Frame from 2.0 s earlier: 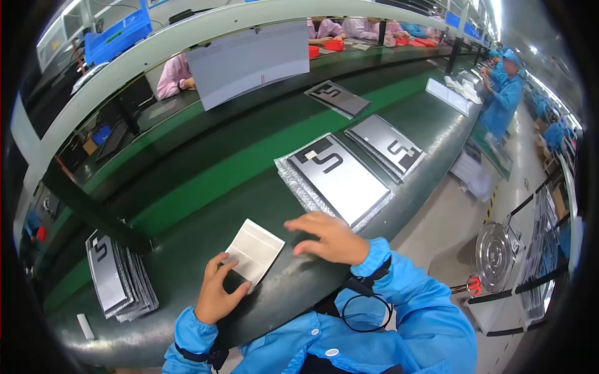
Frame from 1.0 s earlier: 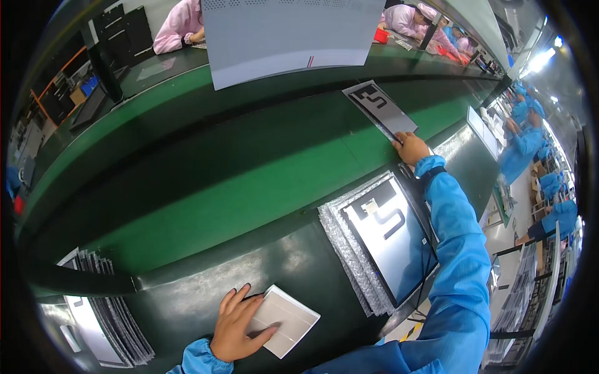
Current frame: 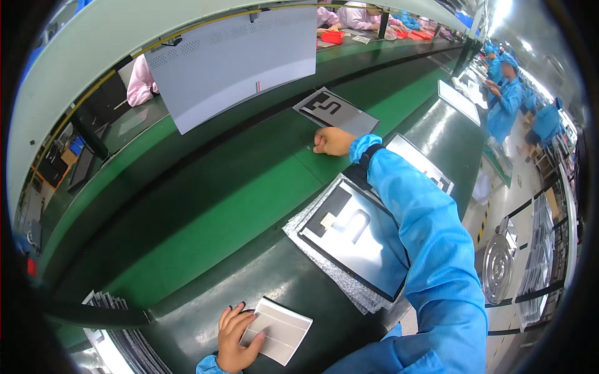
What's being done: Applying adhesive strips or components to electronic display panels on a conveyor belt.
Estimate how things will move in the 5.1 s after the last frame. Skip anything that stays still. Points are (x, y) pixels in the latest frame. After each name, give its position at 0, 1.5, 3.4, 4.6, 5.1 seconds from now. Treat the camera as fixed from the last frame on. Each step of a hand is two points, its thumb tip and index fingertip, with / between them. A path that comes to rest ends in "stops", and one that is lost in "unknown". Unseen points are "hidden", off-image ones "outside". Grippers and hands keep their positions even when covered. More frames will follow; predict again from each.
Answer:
silver display panel on bubble wrap: (336, 113) (336, 113) (325, 123) (364, 240) (364, 240)
left hand: (262, 335)/(257, 317) (265, 333)/(259, 319) (264, 333)/(260, 321) outside outside
right hand: (314, 151)/(316, 146) (293, 162)/(294, 153) (343, 114)/(346, 105) (337, 341)/(332, 328) (354, 367)/(341, 364)

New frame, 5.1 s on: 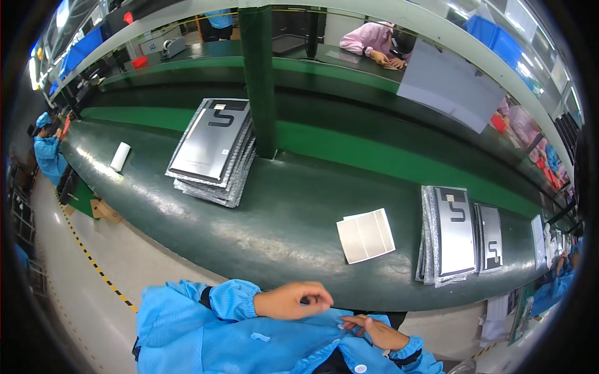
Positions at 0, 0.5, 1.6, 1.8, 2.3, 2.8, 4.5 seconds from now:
sheet of adhesive strips: (366, 236) (366, 236) (366, 236) (366, 236) (366, 236) (366, 236) (353, 243)
silver display panel on bubble wrap: (455, 231) (455, 231) (455, 231) (455, 231) (455, 231) (455, 231) (453, 219)
stack of bubble-wrapped display panels: (213, 150) (213, 150) (213, 150) (213, 150) (222, 149) (198, 152) (190, 149)
left hand: (325, 300)/(327, 298) (327, 273)/(329, 285) (165, 188)/(179, 185) (164, 146)/(174, 146) (193, 157)/(207, 150) (163, 161)/(178, 157) (354, 228)/(367, 207)
right hand: (355, 327)/(344, 319) (366, 312)/(370, 304) (302, 279)/(300, 264) (268, 168)/(269, 178) (256, 139)/(250, 162) (212, 146)/(212, 162) (448, 258)/(459, 246)

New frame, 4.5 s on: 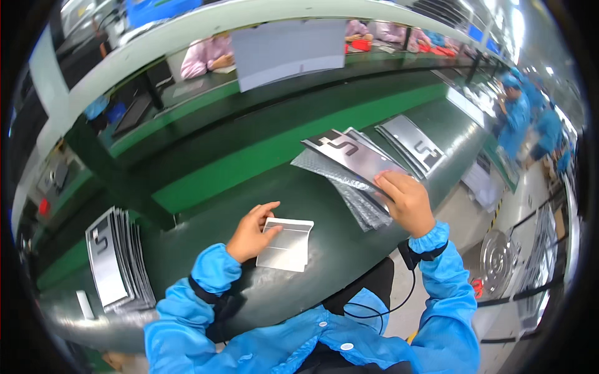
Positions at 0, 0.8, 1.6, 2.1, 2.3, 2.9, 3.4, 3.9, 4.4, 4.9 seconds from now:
sheet of adhesive strips: (285, 244) (227, 319) (231, 324) (230, 309) (235, 307) (252, 308) (253, 312) stops
silver display panel on bubble wrap: (356, 161) (246, 240) (255, 241) (252, 243) (259, 244) (255, 244) (255, 244) (255, 244) (265, 242) (257, 241)
left hand: (279, 231)/(276, 206) (229, 303)/(239, 299) (233, 305)/(239, 301) (220, 292)/(226, 287) (226, 296)/(231, 290) (235, 298)/(239, 293) (241, 304)/(242, 301) (241, 301)/(243, 300) (245, 307)/(247, 300) (244, 304)/(242, 295)
right hand: (378, 195)/(378, 180) (273, 269)/(261, 243) (255, 273)/(226, 235) (271, 280)/(260, 244) (284, 276)/(272, 243) (263, 298)/(265, 288) (263, 299)/(267, 295) (265, 300)/(270, 296) (309, 266)/(308, 240) (275, 282)/(270, 265)

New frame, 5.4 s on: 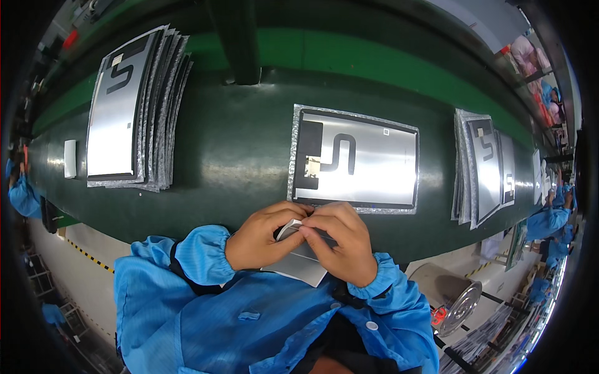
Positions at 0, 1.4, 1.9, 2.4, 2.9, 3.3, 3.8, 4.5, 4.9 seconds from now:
sheet of adhesive strips: (298, 258) (278, 262) (281, 263) (281, 263) (280, 263) hidden hidden (282, 264) (280, 265)
thin silver adhesive strip: (309, 231) (327, 197) (328, 198) (327, 198) (326, 198) (326, 197) (326, 197) (326, 198) (334, 200)
left hand: (304, 235)/(309, 221) (292, 240)/(306, 223) (303, 244)/(307, 228) stops
right hand: (305, 231)/(308, 222) (328, 200)/(332, 203) (329, 200)/(333, 202) (328, 199)/(331, 200) (330, 201)/(333, 202) (329, 200)/(334, 202) (329, 200)/(332, 203) (326, 203)/(332, 202) (349, 208)/(359, 204)

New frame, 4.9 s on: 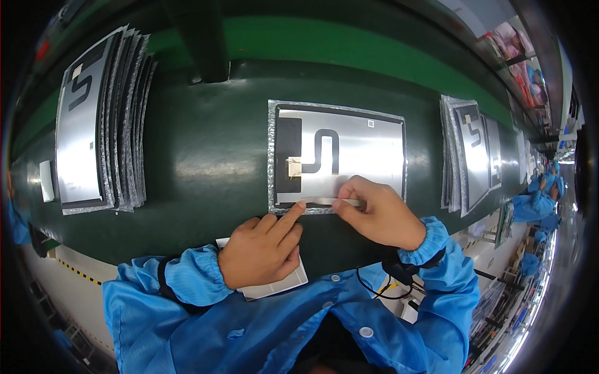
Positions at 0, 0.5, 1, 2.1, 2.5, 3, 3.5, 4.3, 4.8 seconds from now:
right hand: (336, 208)/(346, 202) (352, 203)/(352, 190) (350, 201)/(353, 190) (349, 202)/(353, 192) (350, 200)/(353, 190) (352, 204)/(360, 190) (358, 198)/(360, 189) (276, 259)/(285, 205) (343, 249)/(362, 203)

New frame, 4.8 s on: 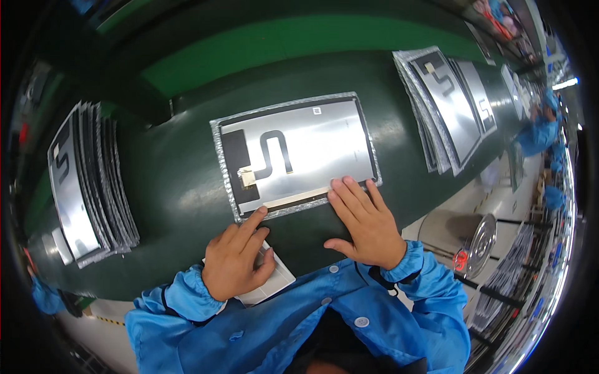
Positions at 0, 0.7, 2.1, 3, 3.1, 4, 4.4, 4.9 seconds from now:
sheet of adhesive strips: (259, 279) (260, 272) (267, 277) (241, 245) (240, 245) (239, 246) (241, 250) (256, 264)
silver display panel on bubble wrap: (296, 156) (286, 150) (74, 191) stops
silver display panel on bubble wrap: (446, 108) (446, 108) (446, 108) (445, 106) (444, 104) (441, 112) (463, 118) (406, 81)
left hand: (262, 252)/(262, 230) (281, 244)/(272, 228) (291, 254)/(287, 235) (225, 221)/(231, 198) (225, 220)/(231, 199) (219, 226)/(227, 208) (222, 230)/(230, 210) (239, 240)/(249, 219)
right hand: (326, 243)/(333, 193) (284, 167)/(274, 102) (90, 178)/(105, 160) (443, 156)/(458, 144) (444, 153)/(455, 141) (469, 164)/(469, 165) (494, 157)/(493, 156) (485, 96)/(497, 103)

